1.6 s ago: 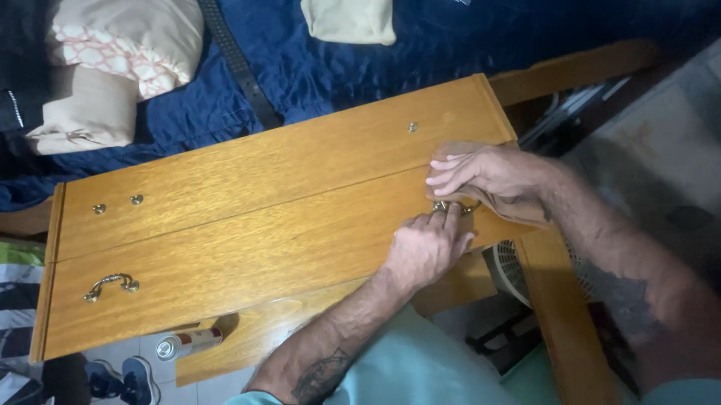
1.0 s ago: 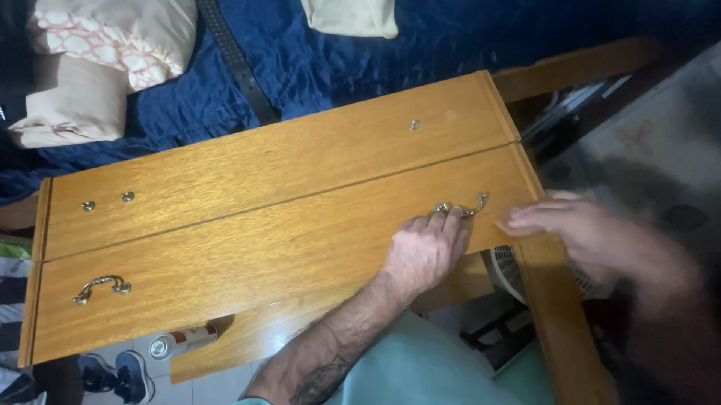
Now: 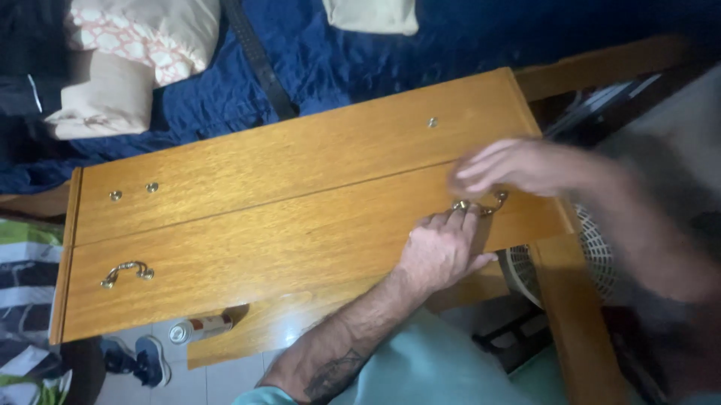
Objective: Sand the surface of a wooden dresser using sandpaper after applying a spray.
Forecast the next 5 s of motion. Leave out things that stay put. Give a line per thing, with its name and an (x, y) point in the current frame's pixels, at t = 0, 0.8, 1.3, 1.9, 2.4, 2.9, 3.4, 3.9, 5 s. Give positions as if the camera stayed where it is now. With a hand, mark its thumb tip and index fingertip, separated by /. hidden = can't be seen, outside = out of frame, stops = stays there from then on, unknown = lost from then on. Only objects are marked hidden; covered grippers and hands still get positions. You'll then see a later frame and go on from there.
brown folded sanding cloth: (487, 180) (499, 172) (412, 189) (528, 204) (510, 230) (507, 219) (491, 239) (539, 229) (449, 251)
brass drawer handle: (483, 208) (483, 207) (482, 209) (480, 210) (485, 190) (485, 189) (484, 185) (483, 184) (483, 191)
left hand: (491, 260)/(473, 212) (487, 259)/(474, 211) (485, 256)/(467, 216) (468, 219)/(467, 205) (469, 196)/(467, 194) (468, 195)/(466, 194) (462, 192)/(461, 191) (457, 190)/(456, 187) (397, 282)/(377, 254)
right hand: (491, 181)/(468, 192) (495, 178)/(479, 182) (431, 191)/(407, 210) (537, 228)/(510, 202) (490, 248)/(478, 209) (492, 241)/(479, 203) (485, 265)/(464, 234) (531, 244)/(521, 209) (423, 271)/(400, 242)

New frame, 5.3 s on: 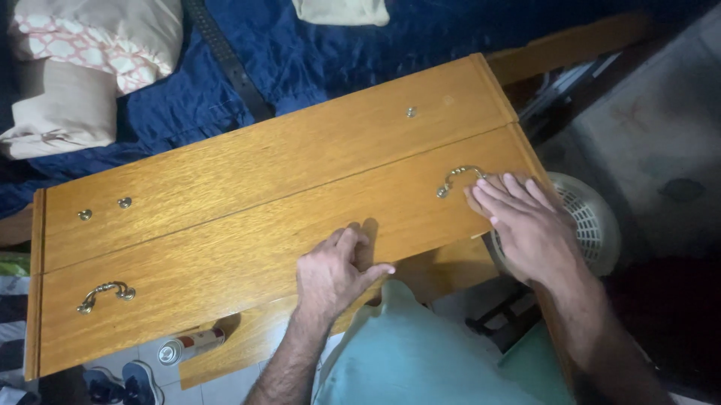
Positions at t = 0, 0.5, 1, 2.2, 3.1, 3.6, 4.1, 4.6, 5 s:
brown folded sanding cloth: (501, 208) (513, 190) (503, 216) (255, 260) (376, 237) (201, 266) (391, 231) (205, 278) (305, 253)
left hand: (390, 271)/(363, 245) (398, 270)/(359, 249) (397, 269)/(361, 243) (68, 308)/(19, 311) (60, 313)/(24, 314) (68, 307)/(24, 311) (67, 310)/(22, 314) stops
right hand: (491, 220)/(474, 191) (509, 182)/(487, 150) (500, 219)/(492, 184) (202, 277)/(189, 237) (344, 223)/(344, 182) (144, 306)/(124, 266) (360, 219)/(355, 184) (150, 313)/(128, 272) (267, 255)/(243, 221)

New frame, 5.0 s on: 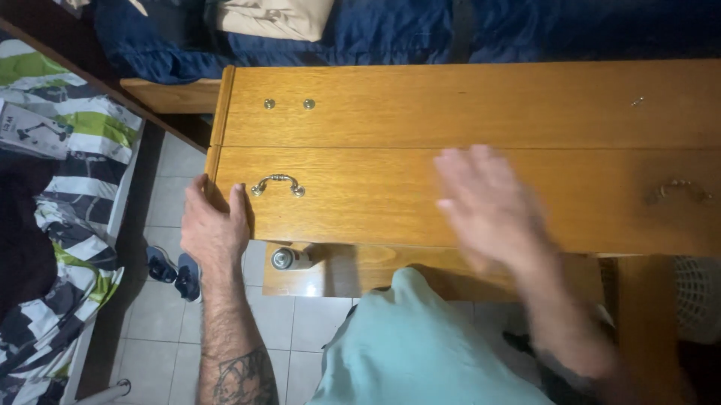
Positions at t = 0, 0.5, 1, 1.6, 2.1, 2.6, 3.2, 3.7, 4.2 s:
brown folded sanding cloth: (496, 214) (478, 213) (486, 214) (455, 211) (520, 218) (465, 212) (537, 208) (439, 210) (503, 218)
right hand: (446, 202)/(440, 161) (429, 203)/(431, 159) (437, 208)/(432, 161) (401, 211)/(399, 165) (467, 210)/(466, 165) (411, 213)/(408, 165) (492, 201)/(494, 153) (381, 214)/(386, 161) (452, 216)/(451, 169)

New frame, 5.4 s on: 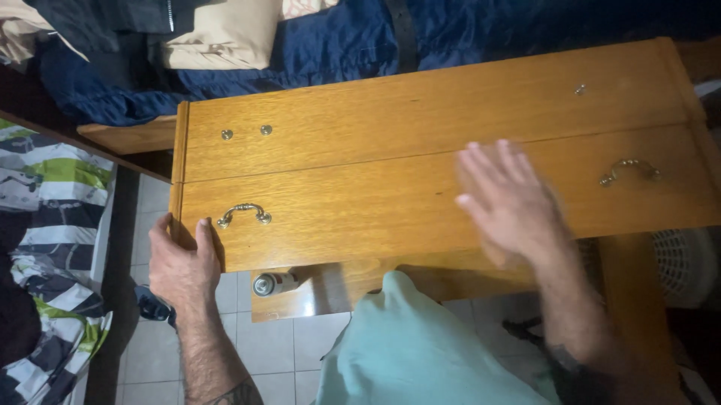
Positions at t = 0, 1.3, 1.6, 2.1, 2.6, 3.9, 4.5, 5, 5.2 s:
brown folded sanding cloth: (513, 211) (375, 192) (295, 195) (263, 184) (197, 197) (287, 238) (287, 238) (268, 242) (260, 243)
left hand: (205, 221)/(168, 217) (201, 217)/(163, 215) (200, 221)/(167, 211) (241, 218)/(224, 208) (227, 223)/(222, 220) (226, 210)/(218, 211) (228, 210)/(218, 212) (159, 224)/(155, 203) (149, 227)/(150, 204)
right hand: (462, 201)/(460, 156) (352, 228)/(343, 179) (289, 220)/(260, 187) (271, 199)/(229, 195) (202, 209)/(169, 221) (290, 275)/(255, 245) (293, 275)/(254, 247) (279, 273)/(237, 254) (269, 274)/(229, 255)

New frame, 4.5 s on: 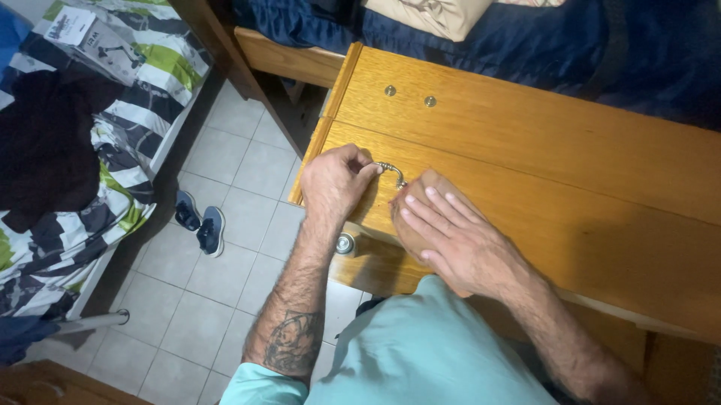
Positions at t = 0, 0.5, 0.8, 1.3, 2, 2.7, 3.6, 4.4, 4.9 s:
brown folded sanding cloth: (434, 219) (413, 215) (405, 213) (341, 187) (338, 177) (565, 248) (548, 234) outside outside
left hand: (378, 169)/(367, 167) (311, 155)/(315, 134) (303, 155)/(310, 134) (296, 152)/(311, 132) (292, 136)/(311, 130) (316, 158)/(312, 155) (312, 161)/(301, 158) (596, 294)/(586, 258) outside
right hand: (422, 255)/(401, 214) (407, 248)/(381, 214) (397, 245)/(373, 212) (311, 211)/(302, 172) (302, 203)/(298, 164) (530, 247)/(534, 202) (504, 233)/(517, 189) (688, 267)/(716, 229) (695, 267)/outside

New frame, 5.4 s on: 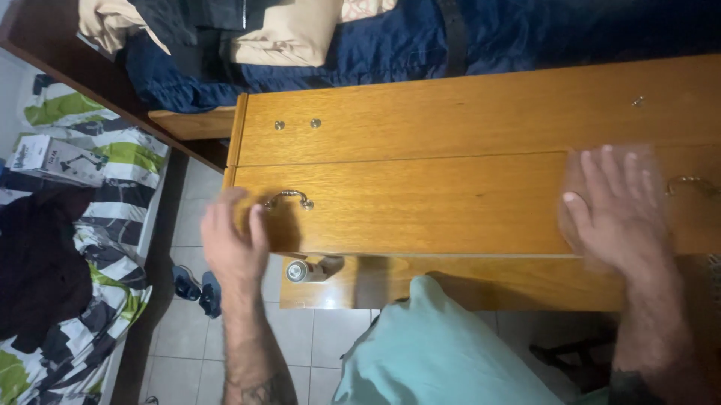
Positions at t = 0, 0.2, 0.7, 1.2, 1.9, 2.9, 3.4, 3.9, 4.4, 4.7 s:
brown folded sanding cloth: (608, 205) (547, 203) (354, 205) (604, 210) (370, 208) (463, 225) (547, 191) (475, 189) (350, 202) (478, 199)
left hand: (258, 207)/(250, 198) (244, 202)/(216, 196) (245, 200)/(220, 196) stops
right hand: (569, 197)/(586, 154) (506, 198)/(518, 154) (325, 234)/(313, 190) (556, 205)/(562, 162) (346, 234)/(333, 189) (447, 262)/(429, 209) (641, 176)/(662, 138) (437, 218)/(439, 167) (328, 246)/(317, 194) (447, 227)/(447, 175)

